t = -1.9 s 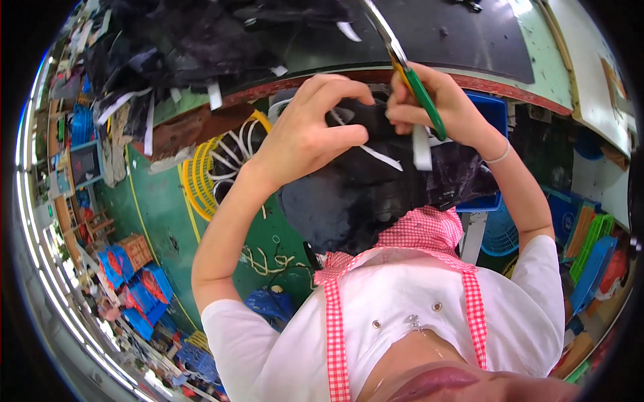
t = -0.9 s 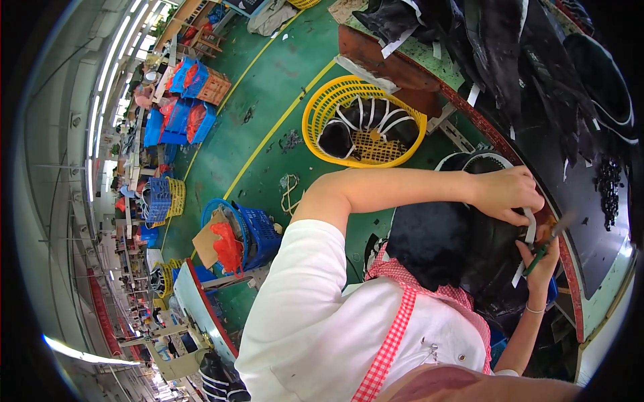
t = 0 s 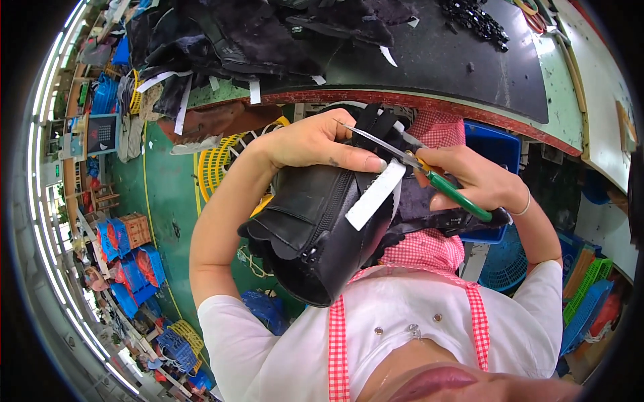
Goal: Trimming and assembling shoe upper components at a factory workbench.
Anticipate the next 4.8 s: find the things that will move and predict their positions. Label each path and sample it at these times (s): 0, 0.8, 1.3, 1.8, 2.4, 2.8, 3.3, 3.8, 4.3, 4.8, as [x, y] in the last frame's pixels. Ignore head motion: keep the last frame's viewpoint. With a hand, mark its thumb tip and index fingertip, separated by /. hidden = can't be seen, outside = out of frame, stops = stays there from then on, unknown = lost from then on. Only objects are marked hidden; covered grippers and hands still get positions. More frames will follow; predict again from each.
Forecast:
scissors with green and yellow handles: [418, 164] [546, 80] [552, 88] stops
black fur-lined boot upper with white trim: [324, 226] [357, 174] outside hidden hidden hidden hidden hidden hidden hidden
black fur-lined boot upper with white trim: [421, 206] [421, 206] [421, 206] [378, 214] [361, 204] [383, 179] [388, 178] [384, 183] [385, 190] [394, 193]
left hand: [380, 169]/[384, 165] [346, 186]/[328, 187] outside [299, 155]/[324, 153] [321, 207]/[333, 185] [367, 146]/[396, 136] [392, 172]/[397, 147] [381, 164]/[386, 137] [387, 158]/[381, 146] [390, 171]/[388, 154]
right hand: [427, 206]/[435, 178] [554, 88]/[561, 86] [498, 121]/[495, 114] [405, 182]/[397, 166] [398, 213]/[394, 159] [390, 181]/[390, 184] [387, 190]/[397, 190] [450, 32]/[452, 25] [457, 58]/[452, 49] [421, 150]/[408, 144]

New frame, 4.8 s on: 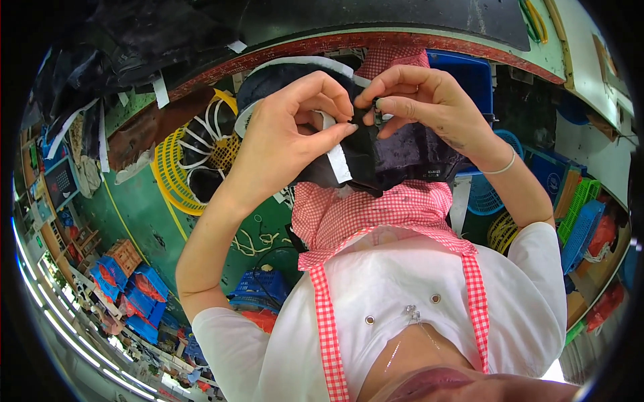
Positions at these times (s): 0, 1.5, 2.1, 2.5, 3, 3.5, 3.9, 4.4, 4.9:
black fur-lined boot upper with white trim: [360, 151] [401, 141] [380, 141] [383, 144] [396, 141] [401, 147] [399, 151] stops
left hand: [349, 135]/[343, 116] [331, 129]/[331, 126] [341, 136]/[339, 131] [352, 123]/[349, 119] [366, 120]/[368, 108] [370, 122]/[371, 116] [369, 134]/[370, 125] stops
right hand: [384, 102]/[366, 96] [445, 119]/[456, 120] [386, 116]/[383, 105] [388, 133]/[380, 125] [403, 135]/[402, 128] [404, 142]/[405, 129] [395, 144]/[397, 133] [398, 145]/[400, 133] [396, 144]/[404, 126]

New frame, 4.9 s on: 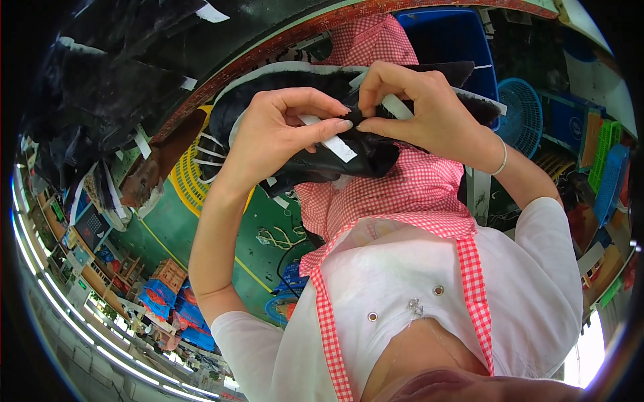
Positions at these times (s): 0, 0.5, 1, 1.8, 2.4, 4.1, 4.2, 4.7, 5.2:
black fur-lined boot upper with white trim: [362, 146] [364, 150] [360, 153] [219, 2] [227, 7] [229, 10] [224, 13] [211, 4] [254, 6]
left hand: [339, 128]/[340, 116] [344, 124]/[344, 119] [341, 115]/[341, 112] [187, 70]/outside [214, 38]/[227, 24] [253, 58]/[269, 39] [262, 62]/[278, 37] [237, 56]/[256, 24] [272, 31]/[293, 12]
right hand: [369, 129]/[372, 108] [372, 131]/[377, 106] [361, 136]/[358, 130] [376, 48]/outside [287, 27]/[279, 11] [283, 21]/[284, 6] [273, 13]/outside outside [308, 8]/outside

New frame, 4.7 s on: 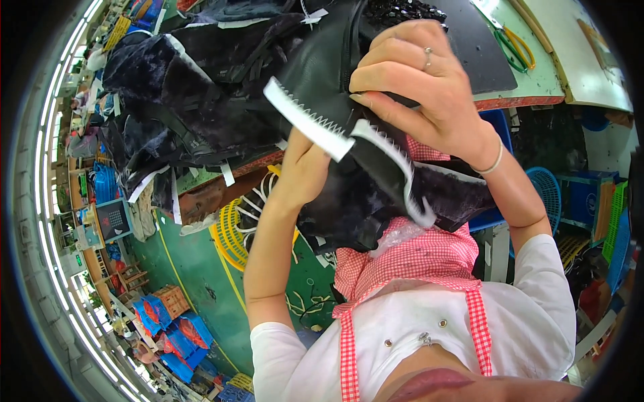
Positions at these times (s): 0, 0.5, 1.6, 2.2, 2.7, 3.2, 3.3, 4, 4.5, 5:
scissors with green and yellow handles: [505, 36] [505, 36] [505, 36] [505, 36] [505, 36] [505, 36] [505, 36] [505, 36] [509, 37] [416, 98]
black fur-lined boot upper with white trim: [332, 95] [351, 102] [356, 172] [357, 143] [354, 132] [388, 178] [367, 169] [352, 141] [373, 203] [383, 202]
left hand: [335, 136]/[351, 117] [357, 123]/[372, 112] [300, 168]/[332, 133] [340, 137]/[348, 118] [369, 157]/[351, 122] [403, 210]/[381, 166] [378, 201]/[360, 161] [344, 205]/[325, 156] [343, 191]/[359, 158] [361, 189]/[362, 186]
right hand: [370, 101]/[368, 88] [386, 115]/[386, 106] [369, 141]/[349, 94] [376, 111]/[396, 83] [378, 126]/[393, 106] [436, 38]/[437, 34] [427, 65]/[418, 54] [414, 164]/[433, 145] [520, 54]/[520, 41] [411, 127]/[409, 111]

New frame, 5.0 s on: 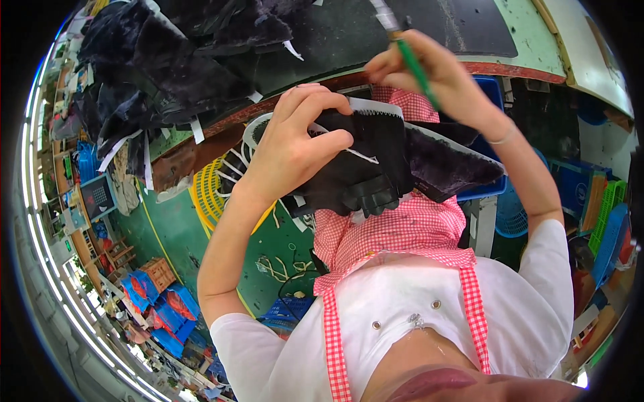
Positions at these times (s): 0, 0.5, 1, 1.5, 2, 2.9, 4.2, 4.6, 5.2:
scissors with green and yellow handles: [402, 48] [359, 89] [371, 98] [381, 121] [391, 47] [500, 2] [501, 12] stops
black fur-lined boot upper with white trim: [362, 161] [357, 176] [358, 171] [347, 170] [318, 209] [328, 211] hidden hidden hidden
black fur-lined boot upper with white trim: [443, 166] [443, 166] [443, 166] [443, 166] [443, 166] [443, 166] [337, 159] [328, 165] [340, 174]
left hand: [338, 147]/[339, 142] [335, 158]/[333, 155] [336, 146]/[333, 146] [353, 130]/[351, 117] [352, 164]/[338, 167] [356, 195]/[341, 194] [275, 195]/[298, 170] [309, 141]/[307, 121] [321, 152]/[326, 142]
right hand: [395, 79]/[394, 64] [371, 137]/[370, 95] [377, 132]/[379, 103] [374, 153]/[382, 118] [389, 101]/[383, 102] [500, 16]/[511, 13] [367, 156]/[364, 129] [337, 168]/[344, 156] [333, 161]/[337, 168]

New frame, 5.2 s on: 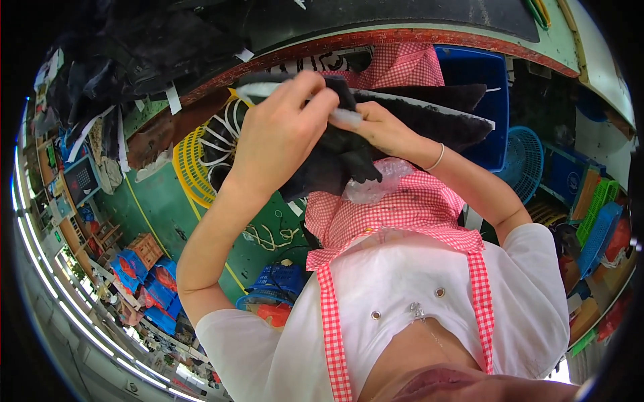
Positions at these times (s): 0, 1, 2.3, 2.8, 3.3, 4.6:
black fur-lined boot upper with white trim: [337, 141] [348, 131] [349, 142] [350, 139] [351, 145] [352, 122]
left hand: [320, 118]/[326, 107] [337, 120]/[334, 106] [342, 106]/[340, 99] [343, 103]/[343, 95] [347, 107]/[347, 102] [338, 116]/[341, 114]
right hand: [330, 127]/[334, 135] outside [363, 96]/[354, 86] [361, 92]/[353, 69] [358, 102]/[312, 68] [371, 108]/[358, 80]

